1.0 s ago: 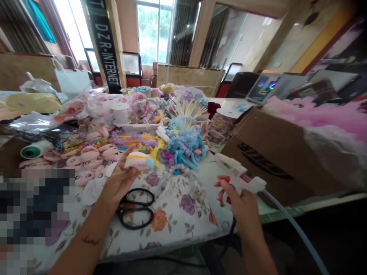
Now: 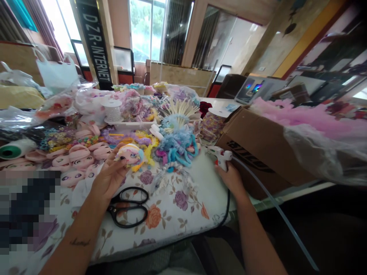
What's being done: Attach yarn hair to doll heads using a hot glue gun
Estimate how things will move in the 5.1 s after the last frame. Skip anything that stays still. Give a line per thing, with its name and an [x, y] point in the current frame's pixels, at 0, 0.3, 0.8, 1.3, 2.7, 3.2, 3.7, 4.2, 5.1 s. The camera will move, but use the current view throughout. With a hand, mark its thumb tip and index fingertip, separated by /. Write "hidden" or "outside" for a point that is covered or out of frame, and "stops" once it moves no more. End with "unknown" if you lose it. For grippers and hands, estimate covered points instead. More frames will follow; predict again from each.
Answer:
blue-eyed doll head: [130, 155] [134, 158] [147, 170] [155, 182] [150, 169] [149, 168] [150, 168] [148, 167] [142, 162]
pale pastel yarn hair: [170, 177] [170, 177] [169, 170] [157, 157] [133, 160] [138, 159] [140, 159] [143, 157] [140, 152]
left hand: [127, 159]/[122, 146] [130, 161]/[125, 142] [146, 175]/[141, 148] [151, 184]/[139, 144] [146, 171]/[134, 144] [146, 170]/[137, 149] [145, 168]/[142, 153] [142, 165]/[139, 152] [135, 160]/[132, 150]
right hand: [217, 166]/[218, 162] [213, 174]/[212, 174] [179, 167]/[182, 171] [167, 156]/[172, 159] [158, 154]/[163, 160] [161, 155]/[166, 161] [161, 156]/[167, 162] [161, 160]/[164, 165] [155, 165]/[156, 165]

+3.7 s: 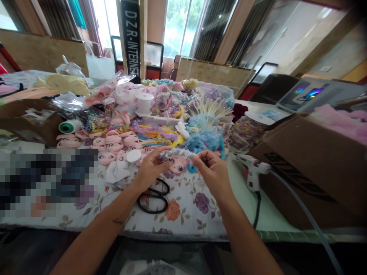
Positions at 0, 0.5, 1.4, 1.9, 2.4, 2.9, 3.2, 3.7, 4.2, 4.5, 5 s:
blue-eyed doll head: [178, 163] [176, 162] [171, 156] [166, 150] [169, 148] [174, 151] [173, 152] [172, 152] stops
pale pastel yarn hair: [179, 153] [180, 152] [175, 146] [169, 141] [171, 139] [178, 141] [177, 142] [175, 143] stops
left hand: [173, 163]/[172, 148] [171, 160]/[169, 146] [165, 154]/[162, 143] [161, 150]/[155, 140] [162, 151]/[157, 140] [163, 152]/[162, 148] [162, 153]/[165, 152] [161, 152]/[158, 150] stops
right hand: [193, 155]/[196, 162] [191, 158]/[193, 163] [184, 162]/[185, 162] [173, 160]/[176, 153] [171, 155]/[181, 151] [178, 156]/[187, 150] [177, 157]/[185, 152] [176, 157]/[184, 154] [174, 159]/[182, 155] stops

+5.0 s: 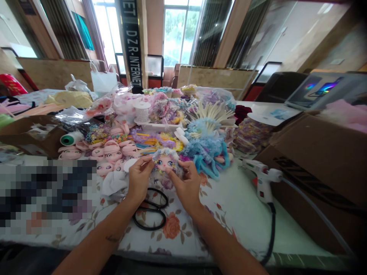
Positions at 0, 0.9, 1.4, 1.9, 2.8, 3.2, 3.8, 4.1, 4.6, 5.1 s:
right hand: [168, 169]/[177, 165] [169, 165]/[177, 164] [174, 163]/[176, 164] [175, 163]/[176, 166] [178, 164]/[180, 164] [177, 165]/[179, 165] [177, 164]/[179, 164] [176, 165]/[178, 166] stops

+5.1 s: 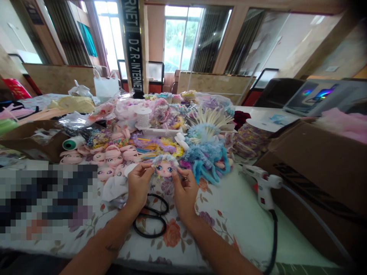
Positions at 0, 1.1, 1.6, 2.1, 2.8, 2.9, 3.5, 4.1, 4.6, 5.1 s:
blue-eyed doll head: [165, 168] [166, 168] [166, 169] [166, 168] [168, 174] [168, 174] [165, 170] [168, 165] [158, 162] [157, 162]
pale pastel yarn hair: [166, 158] [167, 159] [166, 159] [167, 159] [169, 166] [169, 165] [167, 160] [170, 156] [161, 151] [160, 151]
left hand: [155, 167]/[153, 165] [158, 166]/[155, 168] [156, 167]/[155, 167] [157, 166]/[156, 168] [156, 172]/[153, 176] [156, 172]/[153, 176] [155, 168]/[153, 170] [163, 170]/[156, 163] [154, 163]/[151, 156] [154, 163]/[149, 155]
right hand: [175, 171]/[176, 173] [175, 169]/[177, 173] [176, 169]/[177, 176] [176, 169]/[176, 177] [180, 177]/[181, 180] [180, 177]/[181, 180] [176, 172]/[178, 176] [178, 168]/[179, 172] [169, 176]/[170, 169] [164, 179]/[167, 167]

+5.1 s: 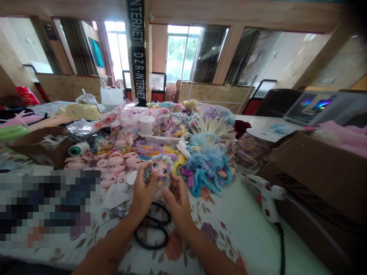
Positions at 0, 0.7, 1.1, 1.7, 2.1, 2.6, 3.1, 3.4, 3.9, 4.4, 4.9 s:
blue-eyed doll head: [159, 170] [156, 167] [154, 167] [157, 172] [157, 172] [166, 178] [167, 179] [167, 180] [167, 180] [167, 179] [164, 177]
pale pastel yarn hair: [162, 159] [159, 157] [157, 158] [161, 162] [161, 162] [171, 169] [172, 170] [172, 171] [172, 171] [172, 170] [169, 167]
left hand: [156, 171]/[151, 163] [165, 180]/[148, 160] [162, 177]/[145, 159] [161, 178]/[152, 160] [162, 179]/[150, 160] [168, 185]/[161, 166] [169, 186]/[162, 167] [170, 187]/[162, 167] [171, 187]/[163, 168] [171, 187]/[163, 167] [171, 186]/[158, 165]
right hand: [166, 187]/[170, 175] [159, 196]/[168, 173] [157, 197]/[164, 175] [163, 190]/[166, 180] [172, 185]/[171, 180] [178, 186]/[179, 173] [178, 188]/[181, 175] [176, 188]/[178, 173] stops

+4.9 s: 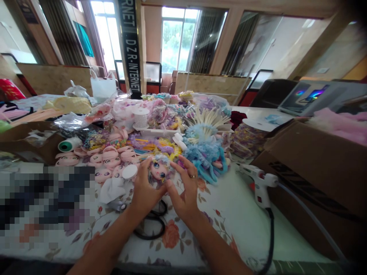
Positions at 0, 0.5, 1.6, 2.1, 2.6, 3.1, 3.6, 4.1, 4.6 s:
right hand: [172, 180]/[173, 163] [169, 180]/[172, 163] [168, 180]/[170, 162] [177, 174]/[178, 161] [173, 177]/[173, 162] [173, 178]/[174, 161] [173, 178]/[174, 162] [172, 178]/[173, 162] [168, 175]/[170, 164]

